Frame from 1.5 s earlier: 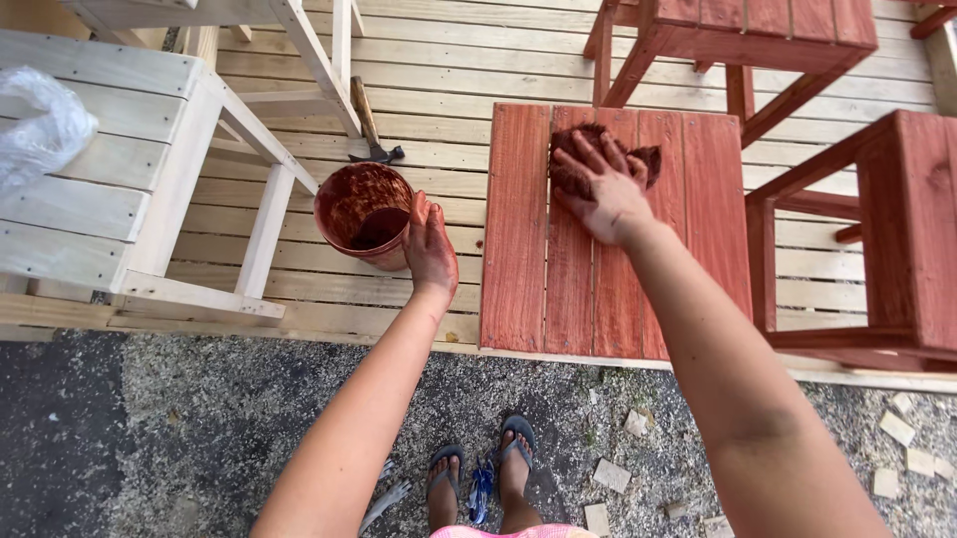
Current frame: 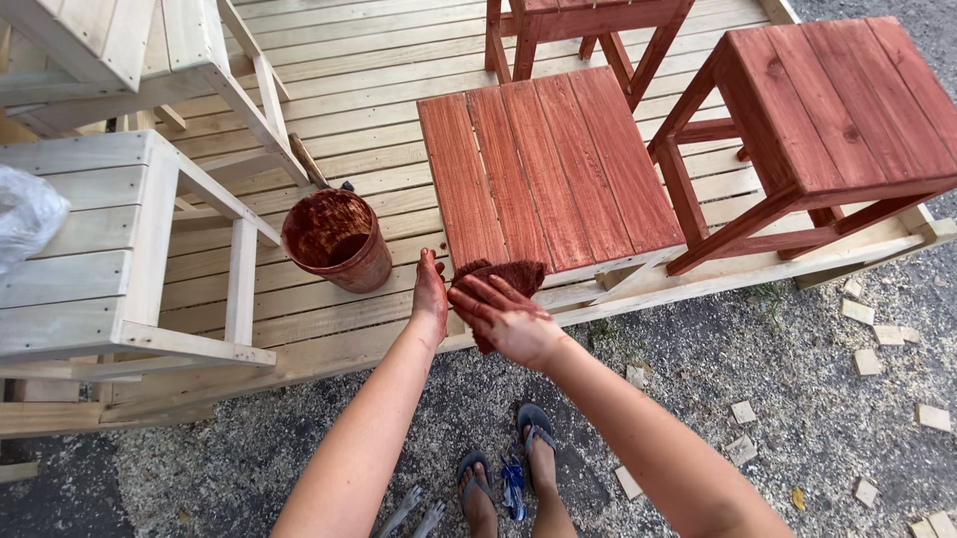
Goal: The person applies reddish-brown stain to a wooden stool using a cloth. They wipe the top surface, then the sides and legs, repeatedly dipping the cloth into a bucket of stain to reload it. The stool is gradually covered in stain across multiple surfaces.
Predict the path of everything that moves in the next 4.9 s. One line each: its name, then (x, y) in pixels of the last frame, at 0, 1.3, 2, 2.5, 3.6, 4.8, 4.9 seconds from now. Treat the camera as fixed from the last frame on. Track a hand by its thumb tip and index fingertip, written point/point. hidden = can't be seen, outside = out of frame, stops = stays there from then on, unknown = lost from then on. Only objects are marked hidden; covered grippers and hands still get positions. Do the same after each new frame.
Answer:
partly stained wooden stool: (547, 187) (544, 195) (511, 166) (520, 170) (513, 175) (505, 169) (499, 170)
stain-soaked cloth: (501, 291) (667, 276) (631, 160) (474, 154) (546, 115) (657, 103) (642, 85)
left hand: (422, 247)/(430, 247) (480, 303)/(439, 242) (414, 174)/(392, 177) (411, 146)/(394, 149) (407, 138)/(407, 150) (387, 132)/(393, 147) (384, 131)/(392, 147)
right hand: (476, 329)/(449, 303) (671, 248)/(655, 256) (651, 116)/(652, 110) (454, 182)/(415, 149) (517, 134)/(513, 100) (653, 104)/(651, 82) (627, 92)/(636, 68)

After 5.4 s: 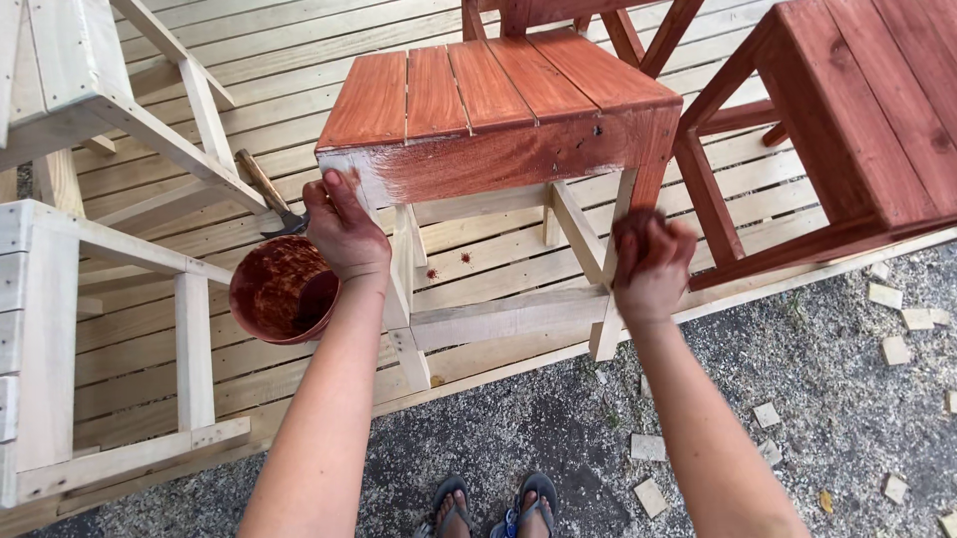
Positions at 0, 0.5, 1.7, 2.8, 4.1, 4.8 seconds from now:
partly stained wooden stool: (493, 194) (494, 201) (480, 222) (470, 202) (473, 196) (471, 191)
stain-soaked cloth: (640, 242) (621, 335) (626, 145) (602, 232) (602, 70) (606, 237)
left hand: (329, 173)/(346, 189) (327, 162)/(344, 186) (327, 176)/(368, 219) (380, 245)/(346, 238) (380, 243)/(348, 243) (374, 238)/(344, 236)
right hand: (628, 238)/(652, 226) (610, 338)/(631, 324) (623, 115)/(650, 91) (600, 230)/(611, 216) (582, 41)/(606, 25) (599, 235)/(607, 220)

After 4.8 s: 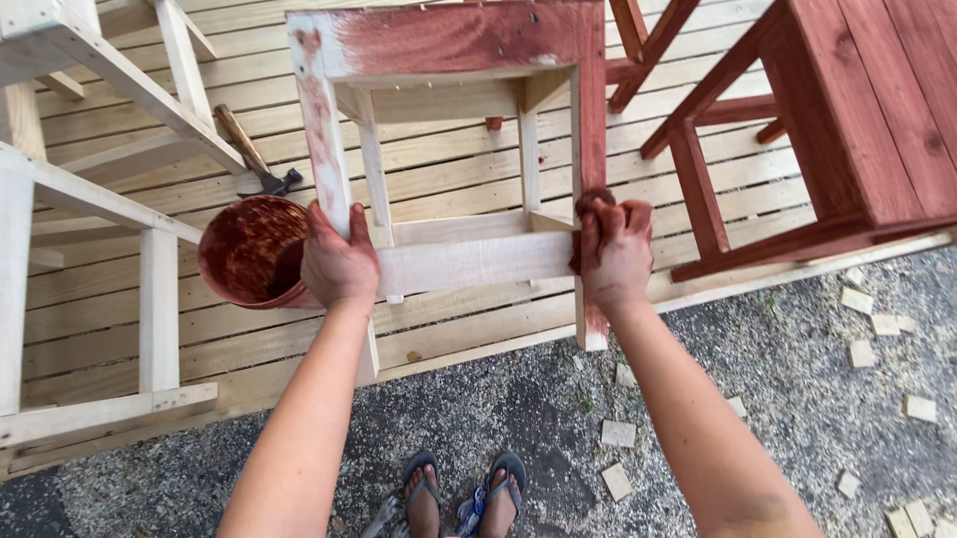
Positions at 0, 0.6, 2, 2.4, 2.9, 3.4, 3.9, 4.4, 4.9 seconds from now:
partly stained wooden stool: (461, 164) (458, 159) (459, 169) (456, 163) (483, 185) stops
stain-soaked cloth: (595, 221) (607, 329) (593, 242) (600, 325) (509, 277) (299, 257) (362, 304) (369, 294) (327, 260)
red stain bucket: (259, 253) (259, 253) (259, 253) (259, 253) (259, 253) (259, 253) (270, 281) (289, 278) (303, 254)
left hand: (356, 205)/(324, 201) (355, 199)/(320, 197) (353, 203)/(323, 199) (350, 191)/(318, 190) (290, 223)/(263, 210) (247, 227)/(247, 225) (264, 278)/(266, 269) (277, 268)/(278, 259) (272, 236)/(276, 235)
right hand: (588, 218)/(597, 204) (601, 326)/(611, 310) (589, 241)/(594, 228) (592, 329)/(594, 312) (518, 266)/(512, 223) (294, 265)/(299, 230) (350, 277)/(368, 277) (322, 300)/(326, 293) (318, 270)/(338, 258)

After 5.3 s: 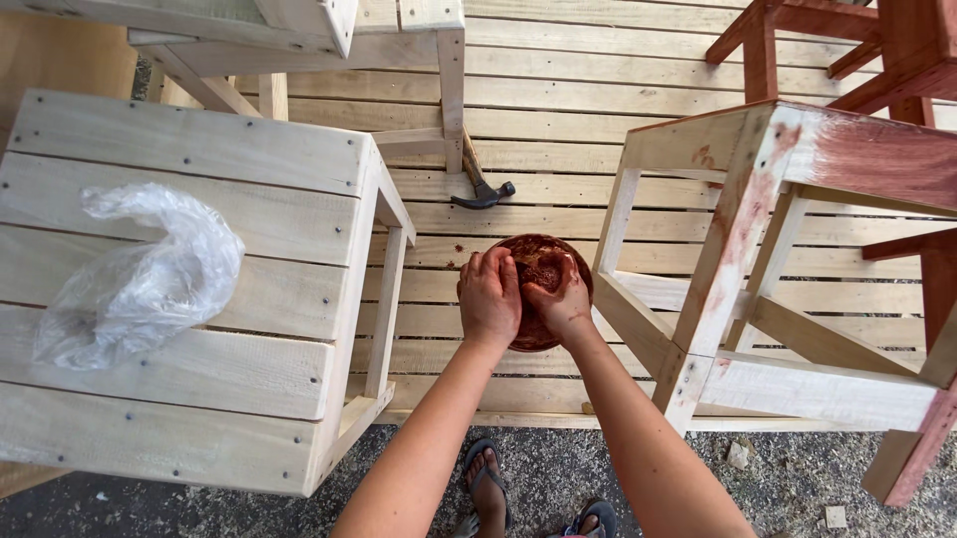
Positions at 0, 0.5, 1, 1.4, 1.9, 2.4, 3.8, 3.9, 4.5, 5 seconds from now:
partly stained wooden stool: (785, 284) (785, 284) (785, 284) (785, 284) (785, 284) (770, 283) (758, 266) stops
stain-soaked cloth: (540, 275) (515, 288) (503, 289) (507, 288) (709, 231) outside (880, 434) (872, 453) (820, 397) (750, 373)
left hand: (508, 258)/(504, 254) (485, 262)/(483, 262) (477, 268)/(479, 270) (481, 264)/(481, 264) (571, 236)/(563, 221) (647, 292)/(624, 257) (649, 285)/(623, 251) (647, 282)/(620, 251) (625, 283)/(610, 253) (612, 293)/(600, 260)
right hand: (527, 286)/(549, 258) (511, 290)/(507, 267) (498, 283)/(503, 291) (500, 319)/(509, 269) (694, 230)/(725, 188) outside (836, 449)/(876, 424) (826, 471)/(864, 444) (791, 421)/(832, 382) (739, 395)/(731, 375)

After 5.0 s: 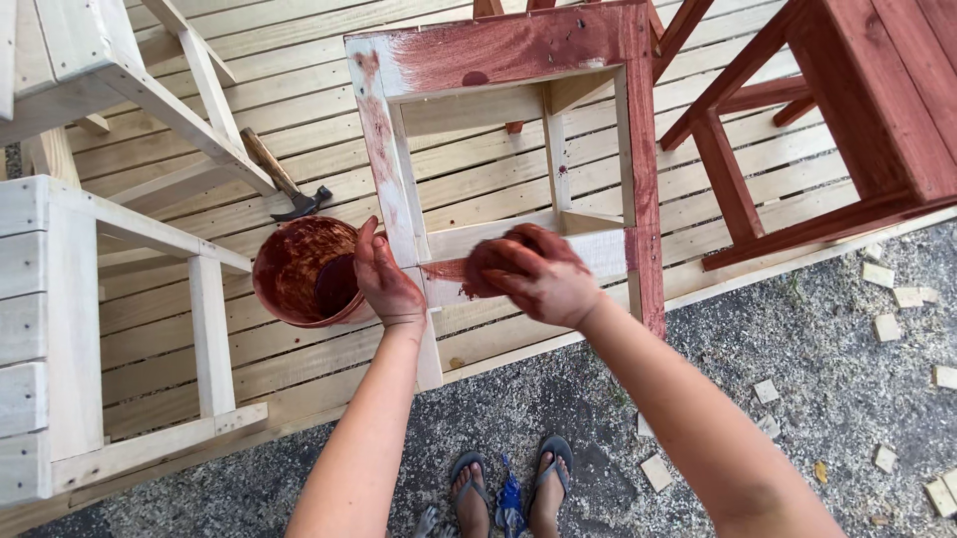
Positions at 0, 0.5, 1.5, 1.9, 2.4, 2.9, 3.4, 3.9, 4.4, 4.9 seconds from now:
partly stained wooden stool: (508, 179) (505, 175) (516, 177) (514, 169) (511, 168) (514, 173) (511, 167) (504, 167) (506, 166) (507, 157)
stain-soaked cloth: (501, 266) (654, 246) (525, 266) (455, 286) (665, 210) (670, 71) (631, 34) (637, 163) (647, 278) (689, 320)
left hand: (373, 240)/(371, 217) (374, 232)/(370, 215) (372, 239)/(371, 217) (369, 215)/(370, 196) (388, 214)/(384, 201) (392, 216)/(381, 203) (387, 219)/(376, 206) (385, 211)/(373, 202) (379, 205)/(371, 197) (386, 204)/(375, 190)
right hand: (503, 288)/(483, 273) (648, 265)/(631, 250) (502, 283)/(512, 255) (463, 319)/(432, 295) (658, 199)/(680, 164) (674, 59)/(683, 24) (620, 55)/(622, 12) (629, 190)/(625, 150) (636, 309)/(635, 273) (682, 327)/(672, 291)

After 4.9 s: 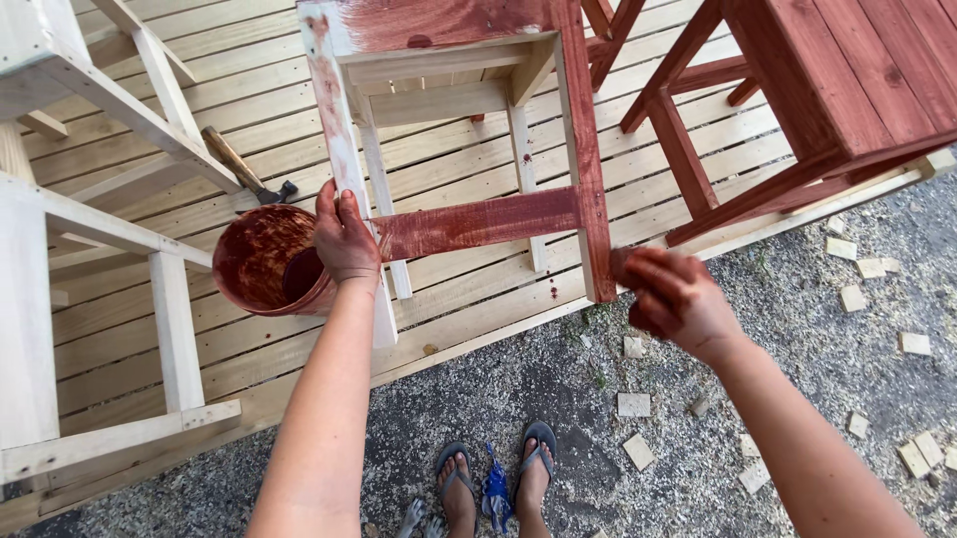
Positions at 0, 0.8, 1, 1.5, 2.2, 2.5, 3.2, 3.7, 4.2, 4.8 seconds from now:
stain-soaked cloth: (646, 288) (539, 217) (489, 223) (404, 235) (515, 186) (580, 67) (552, 10) (370, 62) (453, 61) (602, 55)
left hand: (345, 189)/(334, 178) (334, 200)/(343, 179) (330, 198)/(345, 178) (322, 198)/(353, 177) (322, 156)/(332, 152) (329, 128)/(331, 126) (310, 132)/(329, 133) (312, 127)/(341, 120) (321, 119)/(346, 134) (319, 118)/(333, 125)
right hand: (640, 296)/(629, 262) (526, 245)/(524, 215) (477, 255)/(472, 223) (395, 275)/(381, 238) (522, 147)/(514, 128) (584, 63)/(588, 21) (522, 35)/outside (349, 112)/(343, 51) (475, 94)/(437, 46) (606, 52)/(609, 16)

